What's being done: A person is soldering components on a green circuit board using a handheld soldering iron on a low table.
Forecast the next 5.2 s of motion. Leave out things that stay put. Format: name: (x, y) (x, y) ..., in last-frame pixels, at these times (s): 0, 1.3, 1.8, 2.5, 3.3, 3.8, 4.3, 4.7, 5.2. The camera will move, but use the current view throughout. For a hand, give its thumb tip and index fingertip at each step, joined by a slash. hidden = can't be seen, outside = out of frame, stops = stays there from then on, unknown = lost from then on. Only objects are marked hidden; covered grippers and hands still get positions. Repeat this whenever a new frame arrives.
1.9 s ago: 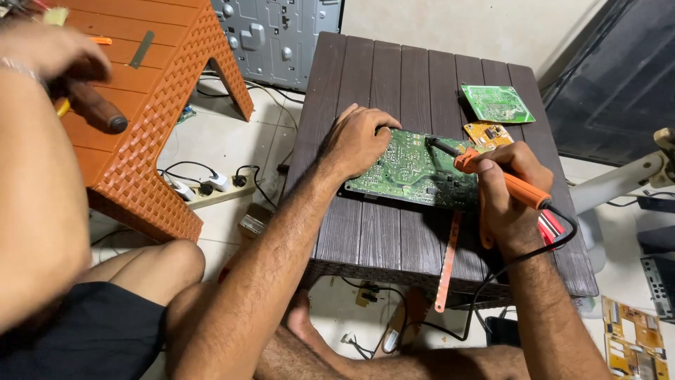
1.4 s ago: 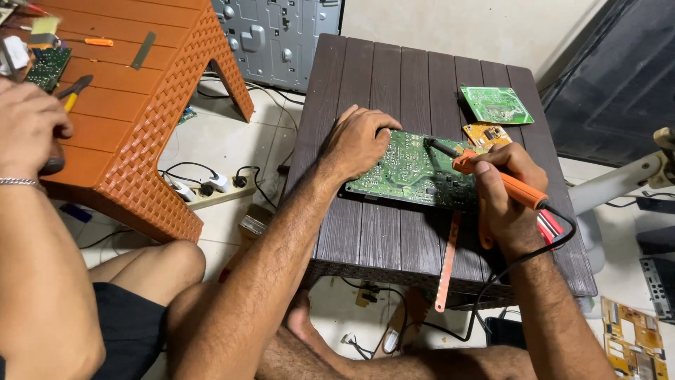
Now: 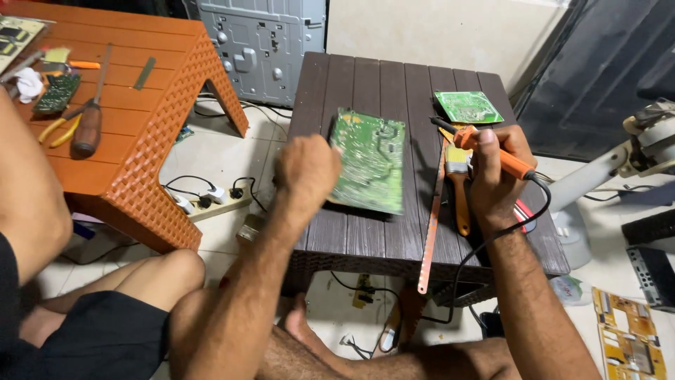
large green circuit board: (367, 161) (393, 174) (391, 175) (390, 176) (394, 172) stops
orange soldering iron: (487, 148) (433, 167) (430, 168) (424, 175) (447, 195) (451, 169) stops
left hand: (337, 161)/(325, 171) (358, 127)/(350, 134) (355, 123)/(353, 132) (355, 123)/(354, 131) (353, 120)/(344, 134) (354, 123)/(338, 149) (359, 122)/(344, 148) stops
right hand: (488, 130)/(477, 140) (440, 157)/(430, 165) (437, 158)/(429, 167) (423, 166)/(426, 178) (456, 190)/(452, 190) (465, 150)/(464, 163) (466, 148)/(451, 165) stops

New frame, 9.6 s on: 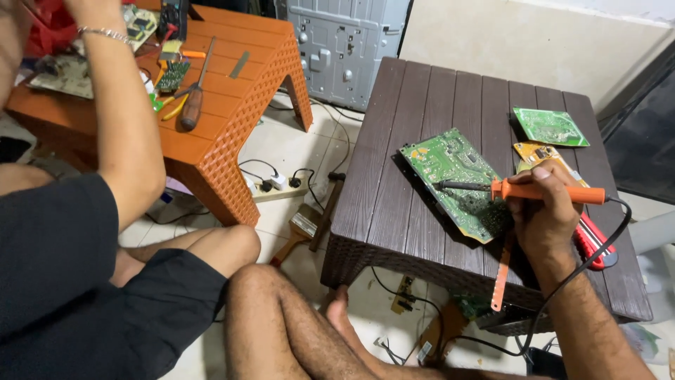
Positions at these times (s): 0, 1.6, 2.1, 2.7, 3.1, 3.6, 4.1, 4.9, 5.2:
right hand: (537, 174)/(523, 188) (541, 168)/(512, 177) (552, 164)/(518, 173) (557, 164)/(522, 176) (550, 166)/(520, 177) stops

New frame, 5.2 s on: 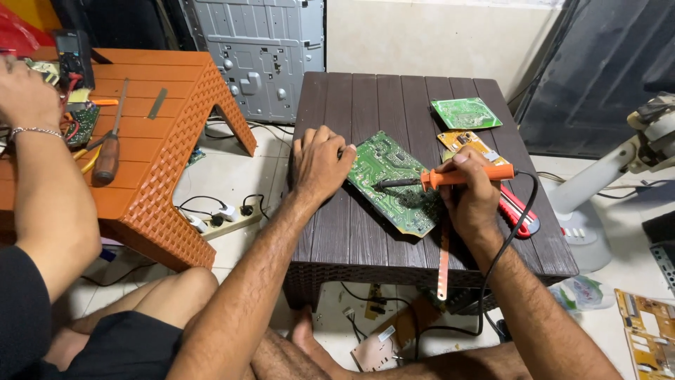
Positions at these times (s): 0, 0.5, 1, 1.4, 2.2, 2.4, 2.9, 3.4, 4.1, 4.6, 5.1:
right hand: (456, 158)/(441, 171) (455, 155)/(441, 168) (457, 147)/(443, 167) (457, 145)/(441, 165) (451, 144)/(439, 163) (452, 148)/(439, 166) (459, 151)/(440, 167) (457, 154)/(436, 169) (444, 169)/(435, 176) (442, 178)/(432, 180) (449, 167)/(437, 173)

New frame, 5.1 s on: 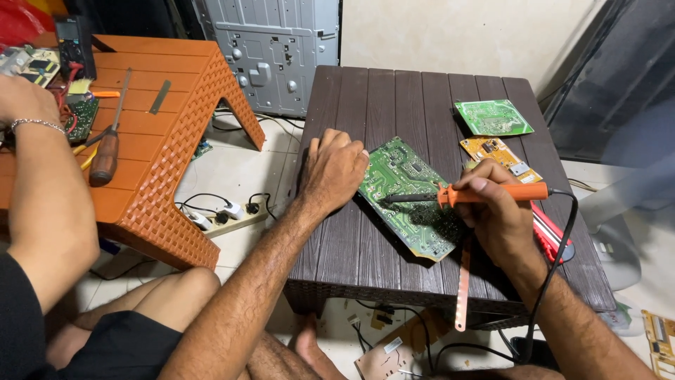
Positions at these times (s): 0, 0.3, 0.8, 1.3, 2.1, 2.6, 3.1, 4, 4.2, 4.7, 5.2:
orange soldering iron: (464, 194) (462, 198) (461, 200) (463, 199) (463, 198) (462, 198) (462, 200) (443, 255) (449, 243) (460, 234) (460, 232)
right hand: (476, 185)/(460, 190) (473, 188)/(457, 191) (470, 189)/(457, 195) (470, 189)/(459, 194) (469, 187)/(458, 193) (469, 179)/(457, 190) (468, 180)/(457, 192) (434, 259)/(431, 253) (444, 248)/(438, 242) (465, 230)/(454, 226) (463, 230)/(450, 221)

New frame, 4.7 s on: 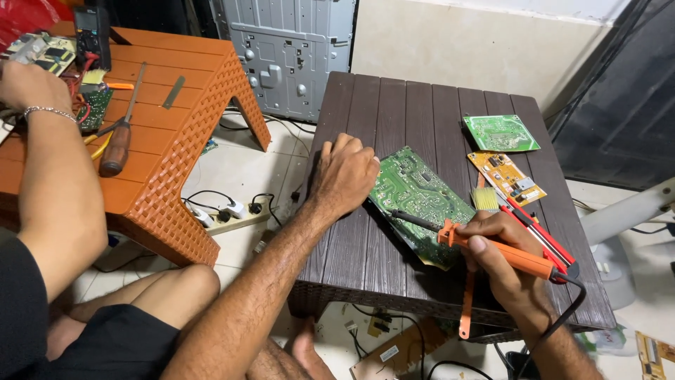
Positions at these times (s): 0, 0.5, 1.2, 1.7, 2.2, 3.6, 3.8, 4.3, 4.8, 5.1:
large green circuit board: (422, 206) (422, 206) (423, 206) (424, 205) (423, 206) (429, 173) stops
orange soldering iron: (470, 243) (469, 241) (461, 254) (483, 240) (473, 234) (484, 175) stops
left hand: (371, 157)/(364, 177) (373, 161)/(365, 174) (371, 158)/(364, 176) (373, 158)/(364, 177) (373, 161)/(365, 172) (377, 142)/(369, 153) stops
right hand: (475, 239)/(464, 235) (472, 239)/(459, 230) (456, 256)/(454, 252) (489, 238)/(478, 237) (481, 230)/(466, 224) (508, 148)/(490, 166) (505, 150)/(491, 166) (503, 153)/(494, 165) (497, 163)/(490, 173) (495, 167)/(489, 174)

